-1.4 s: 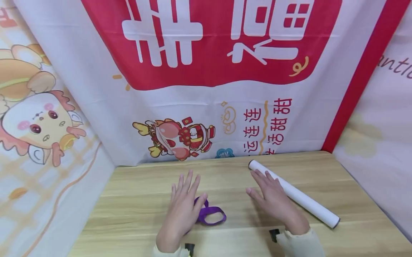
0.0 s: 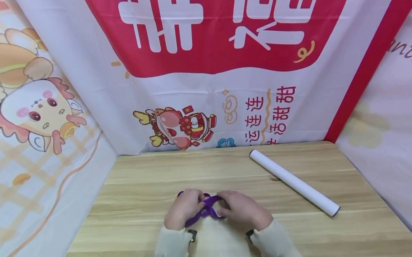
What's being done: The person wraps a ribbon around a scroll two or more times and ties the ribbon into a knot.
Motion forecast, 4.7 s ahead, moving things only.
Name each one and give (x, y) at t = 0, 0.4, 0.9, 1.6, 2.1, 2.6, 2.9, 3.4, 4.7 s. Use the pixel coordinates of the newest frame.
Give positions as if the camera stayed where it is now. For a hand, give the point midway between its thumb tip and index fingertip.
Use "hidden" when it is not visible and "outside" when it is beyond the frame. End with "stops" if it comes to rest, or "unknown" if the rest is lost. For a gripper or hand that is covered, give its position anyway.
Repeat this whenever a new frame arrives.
left hand: (203, 203) (209, 193) (210, 190) (208, 190) (191, 183) (212, 184) (213, 190) (195, 186) (199, 191)
right hand: (214, 200) (210, 193) (211, 193) (215, 190) (220, 188) (212, 192) (213, 192) (217, 188) (226, 189)

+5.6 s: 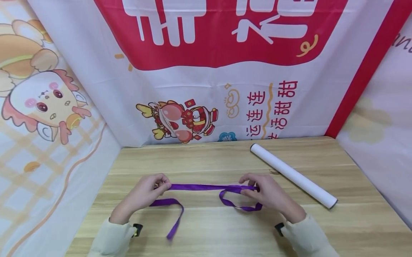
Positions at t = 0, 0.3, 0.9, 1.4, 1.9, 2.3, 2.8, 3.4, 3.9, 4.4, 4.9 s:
purple ribbon: (206, 187) (206, 187) (217, 187) (222, 201) (224, 207) (233, 206) (226, 208) (229, 210) (238, 213) (240, 216) (241, 216)
left hand: (168, 185) (161, 189) (153, 196) (144, 204) (156, 197) (224, 216) (195, 217) (175, 214) (180, 219) (178, 218) (182, 217)
right hand: (237, 186) (245, 184) (280, 177) (296, 199) (299, 209) (299, 210) (309, 213) (318, 211) (335, 209) (343, 216) (320, 211)

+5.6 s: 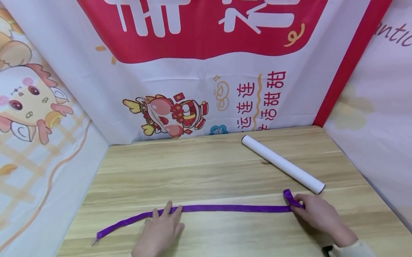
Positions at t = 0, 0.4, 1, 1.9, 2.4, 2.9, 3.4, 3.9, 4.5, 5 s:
purple ribbon: (232, 208) (236, 212) (239, 211) (242, 212) (240, 212) (236, 212) (226, 211) (244, 211) stops
white rolled scroll: (283, 164) (283, 164) (283, 164) (279, 166) (268, 155) (246, 152) (235, 196) (232, 209) (233, 214) (234, 213)
left hand: (180, 215) (184, 215) (255, 167) (267, 159) (257, 154) (235, 153) (227, 180) (229, 200) (230, 206) (224, 199)
right hand: (289, 207) (299, 210) (302, 211) (302, 210) (301, 211) (301, 211) (299, 208) (293, 202) stops

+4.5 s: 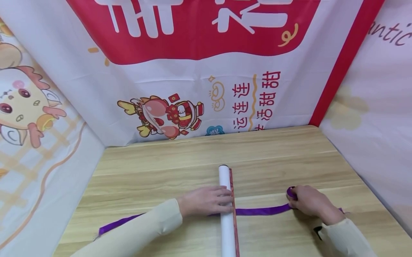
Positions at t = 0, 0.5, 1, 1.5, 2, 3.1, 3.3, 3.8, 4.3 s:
purple ribbon: (239, 212) (240, 211) (240, 212) (240, 211) (244, 211) (277, 209) (279, 210) (273, 194) (271, 212)
left hand: (225, 207) (220, 200) (178, 214) (171, 209) (209, 190) (265, 187) (274, 199) (288, 239) (263, 239)
right hand: (288, 202) (287, 202) (288, 202) (291, 202) (293, 208) (299, 217) (299, 222) (296, 235) (284, 219)

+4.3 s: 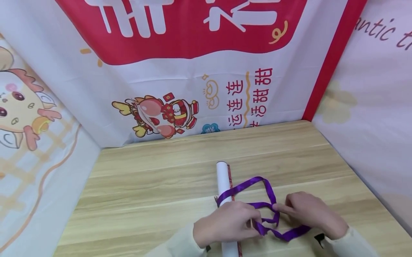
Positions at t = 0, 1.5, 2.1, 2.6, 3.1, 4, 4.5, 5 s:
purple ribbon: (265, 205) (225, 195) stops
left hand: (258, 231) (121, 157) (147, 173) (194, 187) (208, 194) (182, 205) (173, 184) (202, 181)
right hand: (278, 212) (288, 209) (289, 186) (253, 183) (237, 193) (256, 193) (266, 202) unknown

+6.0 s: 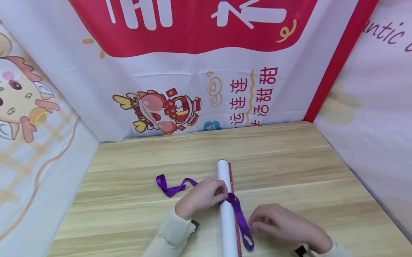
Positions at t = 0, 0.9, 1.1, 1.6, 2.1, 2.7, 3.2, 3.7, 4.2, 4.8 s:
left hand: (223, 195) (224, 195) (225, 191) (223, 184) (221, 195) (217, 180) (219, 180) (217, 174) (218, 175) (206, 202)
right hand: (247, 224) (244, 211) (236, 209) (230, 206) (230, 205) (226, 184) (226, 190) (218, 184) (226, 174) (271, 163)

